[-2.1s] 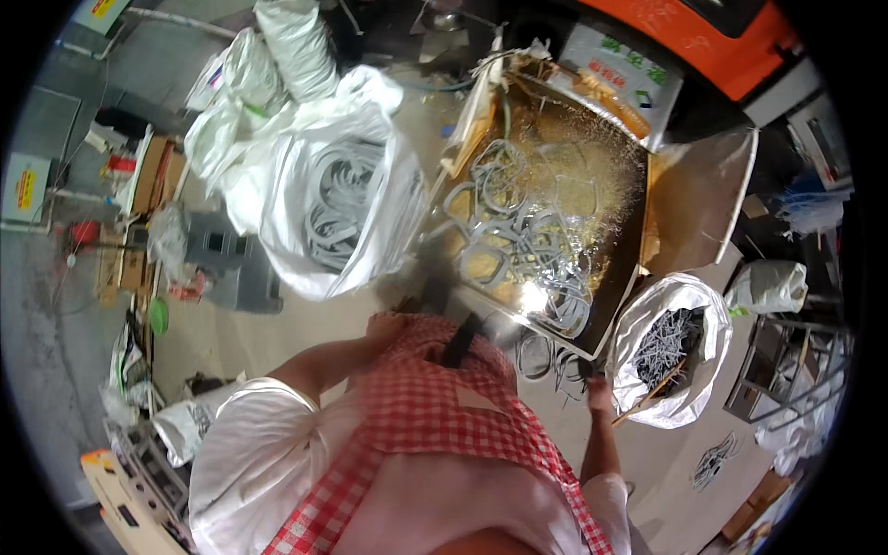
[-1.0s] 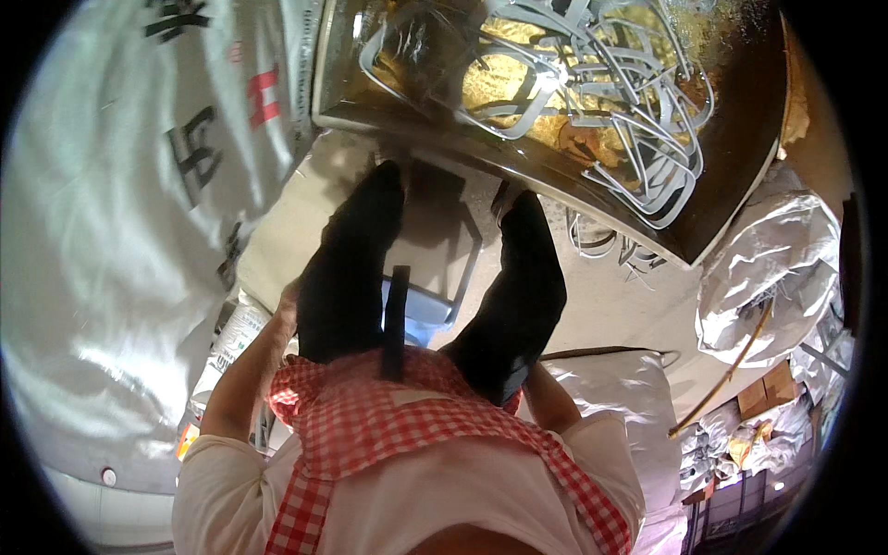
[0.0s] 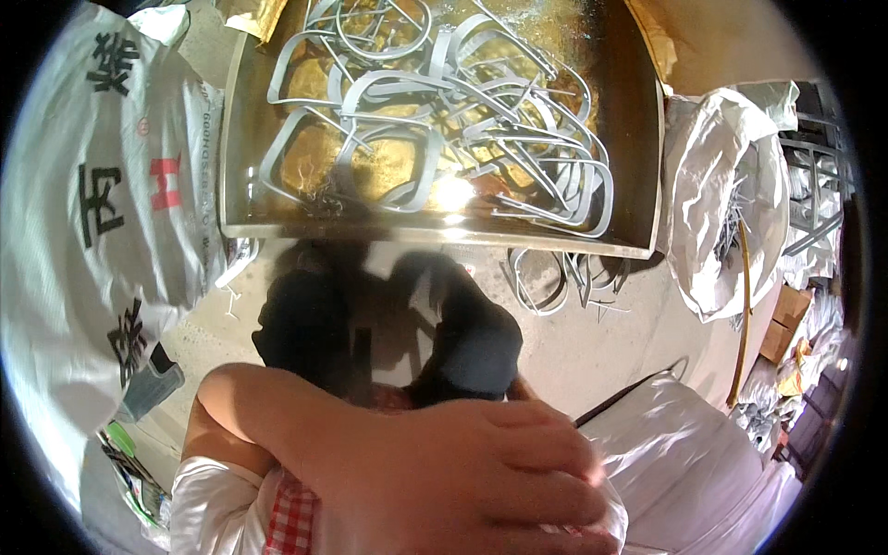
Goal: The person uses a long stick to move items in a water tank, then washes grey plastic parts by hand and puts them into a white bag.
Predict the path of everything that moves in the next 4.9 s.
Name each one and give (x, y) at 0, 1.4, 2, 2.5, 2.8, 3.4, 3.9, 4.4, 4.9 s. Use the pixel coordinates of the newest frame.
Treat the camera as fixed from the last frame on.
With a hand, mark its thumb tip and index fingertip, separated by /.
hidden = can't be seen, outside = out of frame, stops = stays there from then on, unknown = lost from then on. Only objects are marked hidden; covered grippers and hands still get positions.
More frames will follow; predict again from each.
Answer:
large bundle of grey plastic handles: (544, 155) (555, 159) (532, 149) (502, 116) (392, 126) (358, 117) (384, 131) (412, 159) (401, 207)
left hand: (552, 554)/(613, 529) (564, 219)/(548, 180) (573, 210)/(561, 176) (512, 133)/(524, 109) (418, 133)/(453, 116) (339, 111)/(429, 100) (423, 167)/(461, 120) (394, 209)/(470, 159) (339, 261)/(459, 196)
right hand: (490, 330)/(487, 328) (604, 159)/(590, 173) (579, 153)/(538, 167) (500, 221)/(548, 112) (495, 145)/(490, 72) (439, 89)/(426, 45) (449, 83)/(414, 53) (469, 104)/(401, 24) (438, 159)/(420, 127)

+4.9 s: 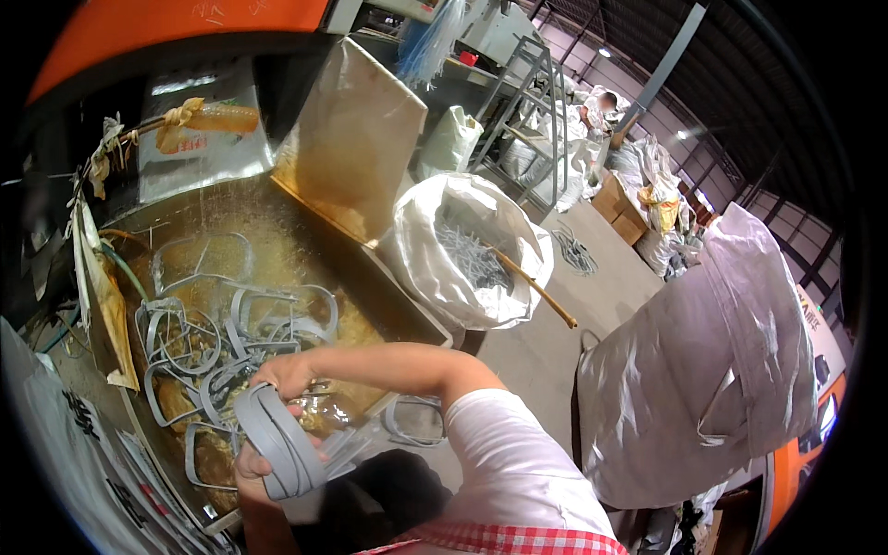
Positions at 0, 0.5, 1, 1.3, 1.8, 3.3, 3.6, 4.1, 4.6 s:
large bundle of grey plastic handles: (280, 437) (242, 372) (222, 355) (225, 356) (230, 350) (218, 357) (219, 359) (224, 361) (228, 365)
left hand: (270, 463)/(295, 414) (195, 409)/(187, 373) (210, 406)/(178, 383) (214, 408)/(188, 385) (233, 408)/(209, 389) (224, 412)/(192, 395) (228, 413)/(195, 394) (230, 414)/(188, 393) (235, 417)/(193, 394)
right hand: (282, 409)/(262, 399) (264, 350)/(258, 344) (259, 378)/(254, 344) (274, 383)/(262, 349) (279, 375)/(269, 338) (271, 390)/(271, 336) (275, 391)/(272, 337) (273, 403)/(274, 342) (278, 398)/(279, 348)

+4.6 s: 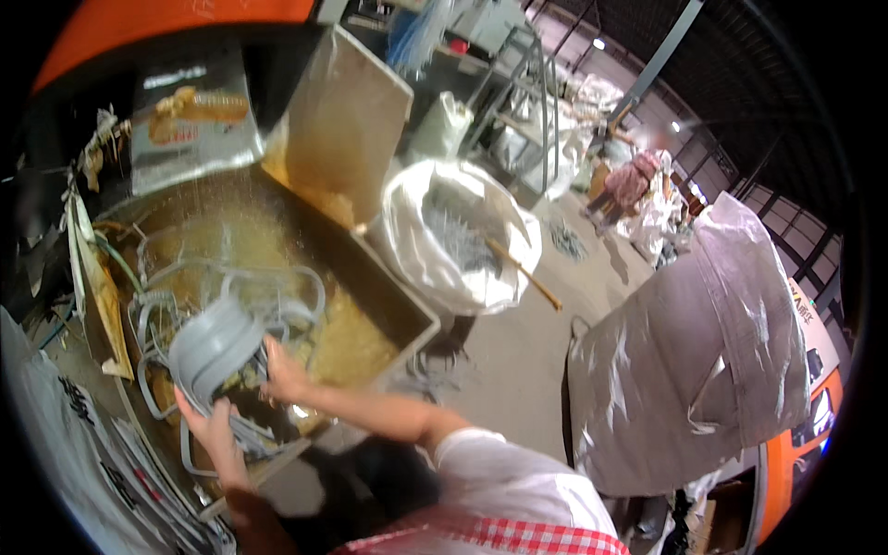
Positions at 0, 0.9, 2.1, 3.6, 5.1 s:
large bundle of grey plastic handles: (216, 350) (217, 350) (228, 341) (160, 348) (173, 345)
left hand: (223, 400)/(182, 379) (225, 399)/(183, 381) (232, 393)/(189, 373) (205, 407)/(200, 406) (212, 411)/(192, 397)
right hand: (266, 383)/(267, 332) (268, 386)/(269, 336) (278, 369)/(281, 325) (337, 411)/(346, 386) (340, 407)/(346, 397)

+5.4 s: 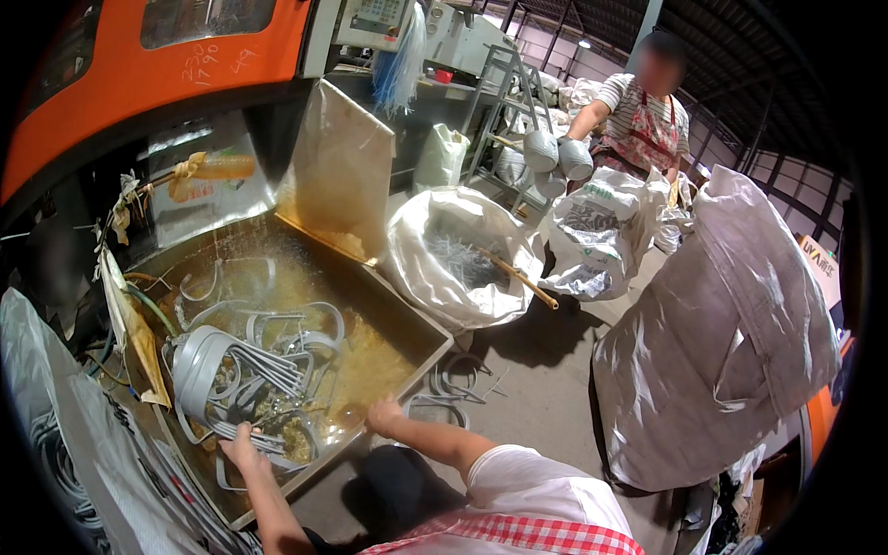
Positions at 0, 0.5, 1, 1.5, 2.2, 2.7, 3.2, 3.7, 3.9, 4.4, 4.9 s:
large bundle of grey plastic handles: (208, 372) (210, 374) (250, 375) (222, 387) hidden hidden hidden outside stops
left hand: (247, 426)/(229, 415) (247, 428)/(227, 418) (258, 425)/(210, 402) (219, 440)/(113, 402) unknown
right hand: (368, 425)/(375, 414) (366, 431)/(374, 410) (279, 405)/(282, 365) (235, 374)/(231, 316) unknown

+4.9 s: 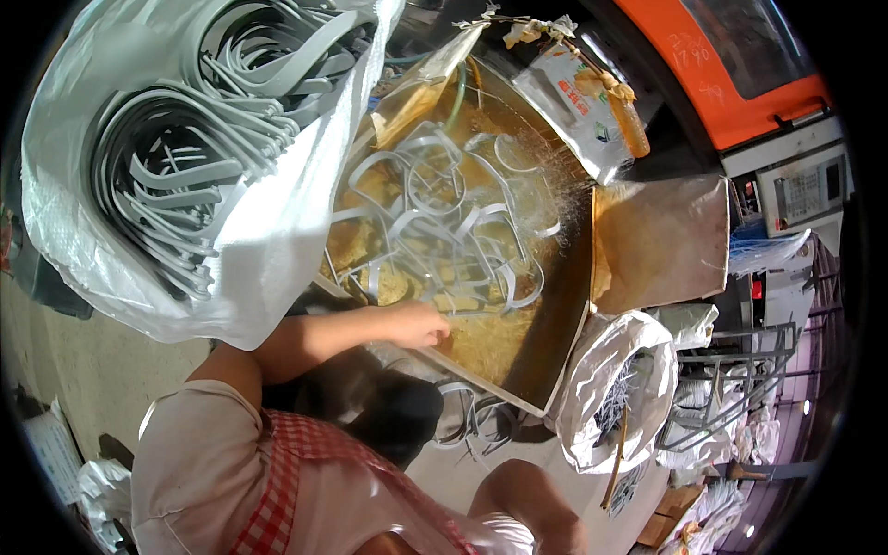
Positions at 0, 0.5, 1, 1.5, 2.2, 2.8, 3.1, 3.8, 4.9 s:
long bamboo stick: (619, 455) (619, 455) (612, 450) (549, 503) (559, 368) (531, 274) (527, 265) (533, 255) (578, 419)
left hand: (435, 341)/(444, 335) (418, 318)/(427, 308) (417, 319)/(426, 310) (420, 331)/(428, 322) (410, 322)/(419, 309) (412, 314)/(423, 301) (412, 319)/(422, 307) (415, 329)/(425, 316) (409, 337)/(419, 324)
right hand: (466, 403)/(462, 390) (598, 437)/(611, 437) (584, 485)/(583, 486) outside (492, 477)/(488, 489) (513, 408)/(514, 420) (526, 382)/(529, 390) (520, 351)/(529, 344) (433, 509)/(421, 518)

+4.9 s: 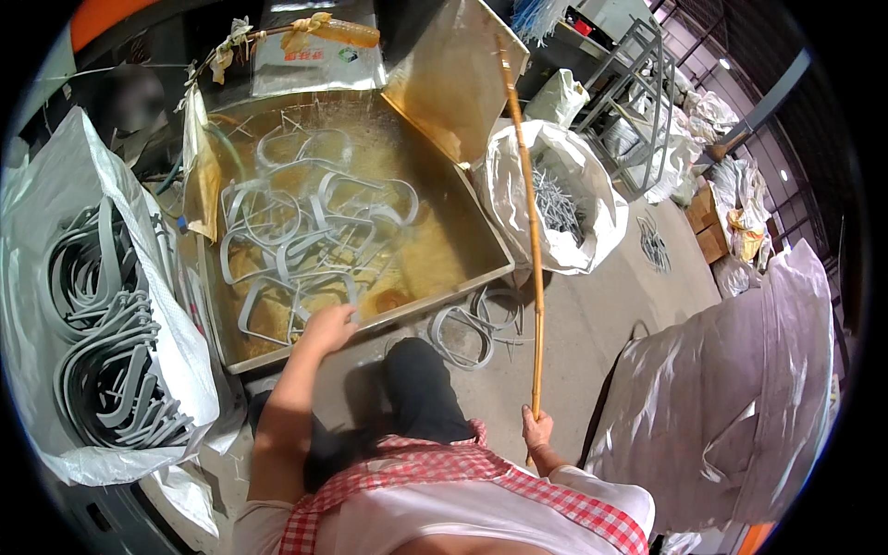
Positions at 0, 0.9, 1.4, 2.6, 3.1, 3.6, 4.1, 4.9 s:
long bamboo stick: (534, 243) (543, 229) (520, 225) stops
small bunch of grey plastic handles: (269, 308) (269, 308) (264, 318) (270, 253) (293, 257) (289, 219) (261, 251) (285, 259)
grey plastic handle: (327, 289) (327, 289) (325, 292) (346, 257) (343, 264) (314, 248) (259, 255) (287, 263)
grey plastic handle: (382, 201) (382, 201) (382, 201) (382, 201) (382, 201) (384, 200) (439, 191) (334, 269)
grey plastic handle: hidden hidden hidden hidden hidden hidden (305, 219) (326, 224)
left hand: (356, 327)/(354, 312) (354, 327)/(352, 314) (261, 279)/(257, 276) (303, 262)/(305, 258) (320, 259)/(316, 246) (333, 293)/(321, 281) (282, 262)/(276, 260) (301, 292)/(300, 276)
right hand: (526, 407)/(528, 422) (537, 252)/(546, 242) (360, 294)/(358, 280) (367, 197)/(355, 207) (374, 242)/(360, 241) (367, 203)/(359, 215) (408, 198)/(416, 198) (347, 226)/(347, 241)

